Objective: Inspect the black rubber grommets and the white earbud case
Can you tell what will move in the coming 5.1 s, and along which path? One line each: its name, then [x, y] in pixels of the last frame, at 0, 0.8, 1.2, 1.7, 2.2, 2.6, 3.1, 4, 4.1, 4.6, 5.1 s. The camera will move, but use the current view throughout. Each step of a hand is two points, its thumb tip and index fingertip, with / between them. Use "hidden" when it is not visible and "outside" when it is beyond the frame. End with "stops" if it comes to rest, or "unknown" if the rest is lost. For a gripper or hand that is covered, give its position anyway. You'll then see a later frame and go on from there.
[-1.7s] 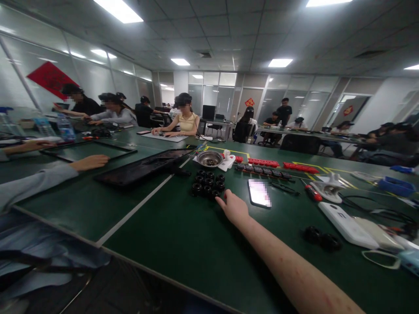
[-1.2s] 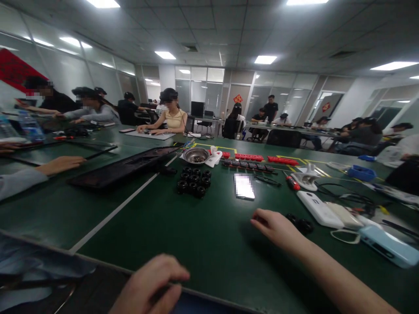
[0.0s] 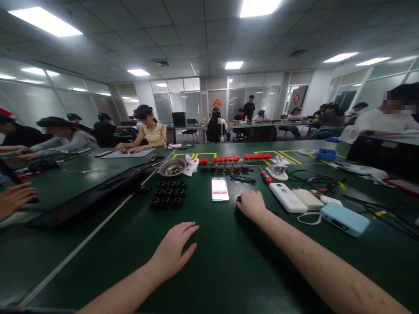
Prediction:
black rubber grommet: [240, 201] [221, 205] [223, 203] [223, 201] [220, 204] [219, 203] [221, 205] [222, 207] [220, 208] [220, 205] [212, 201]
left hand: [195, 245]/[200, 227] [226, 201]/[226, 197] [217, 191]/[223, 201] [220, 193]/[225, 201] [220, 196]/[220, 194] [217, 192]/[220, 199] [219, 192]/[223, 201] [220, 193]/[224, 203] [219, 195]/[223, 204] [216, 194]/[220, 203] [216, 193]/[218, 200]
right hand: [236, 203]/[240, 203] [224, 193]/[222, 200] [219, 198]/[222, 200] [221, 197]/[222, 202] [223, 192]/[220, 200] [222, 198]/[221, 197] [223, 204]/[221, 193] [222, 210]/[217, 198] [221, 211]/[217, 195] [221, 205]/[221, 209] [222, 204]/[222, 200]

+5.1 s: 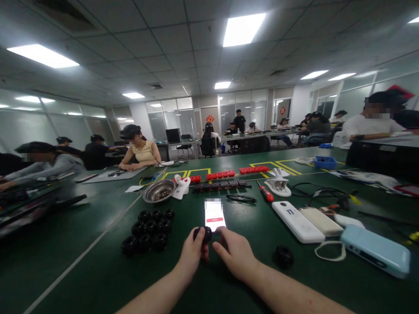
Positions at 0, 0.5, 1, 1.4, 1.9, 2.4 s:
black rubber grommet: [204, 235] [209, 241] [212, 244] [209, 245] stops
right hand: [214, 244]/[215, 235] [214, 246]/[213, 244] [214, 252]/[210, 236] [213, 256]/[207, 233] [212, 254]/[210, 233] [213, 254]/[212, 239]

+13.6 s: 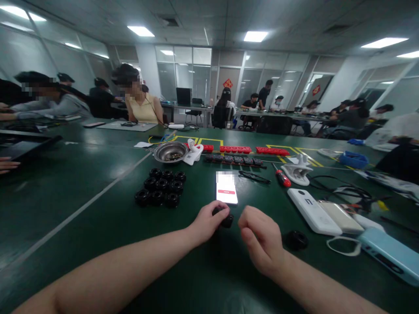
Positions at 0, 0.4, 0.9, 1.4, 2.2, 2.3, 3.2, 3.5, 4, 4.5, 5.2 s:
left hand: [228, 208]/[229, 210] [234, 216]/[233, 215] [233, 214]/[230, 214] [231, 211]/[230, 213] [232, 212]/[231, 211] [232, 213]/[232, 213] [231, 214]/[232, 208] [231, 220]/[230, 204] [232, 217]/[230, 201] [230, 216]/[227, 201] [228, 207]/[228, 204]
right hand: [242, 227]/[243, 237] [232, 224]/[234, 228] [237, 218]/[240, 226] [232, 223]/[236, 227] [230, 227]/[229, 224] [230, 234]/[228, 214] [232, 230]/[231, 219] [233, 226]/[234, 220] [234, 222]/[236, 225] [236, 217]/[240, 231] [242, 215]/[247, 231]

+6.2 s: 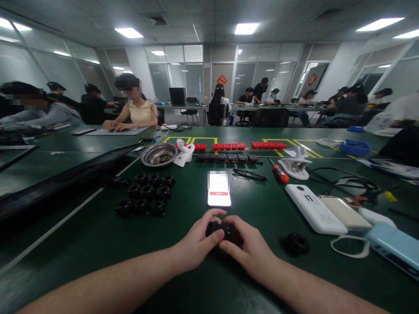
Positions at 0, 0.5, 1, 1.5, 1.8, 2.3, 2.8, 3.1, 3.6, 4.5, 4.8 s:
black rubber grommet: [219, 232] [219, 229] [214, 225] [214, 229] [215, 226] [216, 225] [217, 225] [218, 228] [217, 228] [217, 229] [217, 231]
left hand: [224, 229]/[226, 214] [222, 222]/[222, 210] [224, 230]/[216, 202] [223, 223]/[222, 209] [220, 226]/[217, 200] [216, 217]/[214, 202] [224, 225]/[216, 202] [222, 232]/[223, 224] [225, 232]/[222, 214] [228, 232]/[221, 225] [228, 241]/[223, 226]
right hand: [221, 242]/[221, 225] [222, 237]/[220, 221] [228, 235]/[222, 214] [226, 232]/[223, 222] [224, 226]/[228, 236] [223, 235]/[225, 219] [226, 231]/[223, 219] [227, 238]/[222, 217] [228, 234]/[224, 221] [229, 236]/[228, 213] [227, 226]/[231, 241]

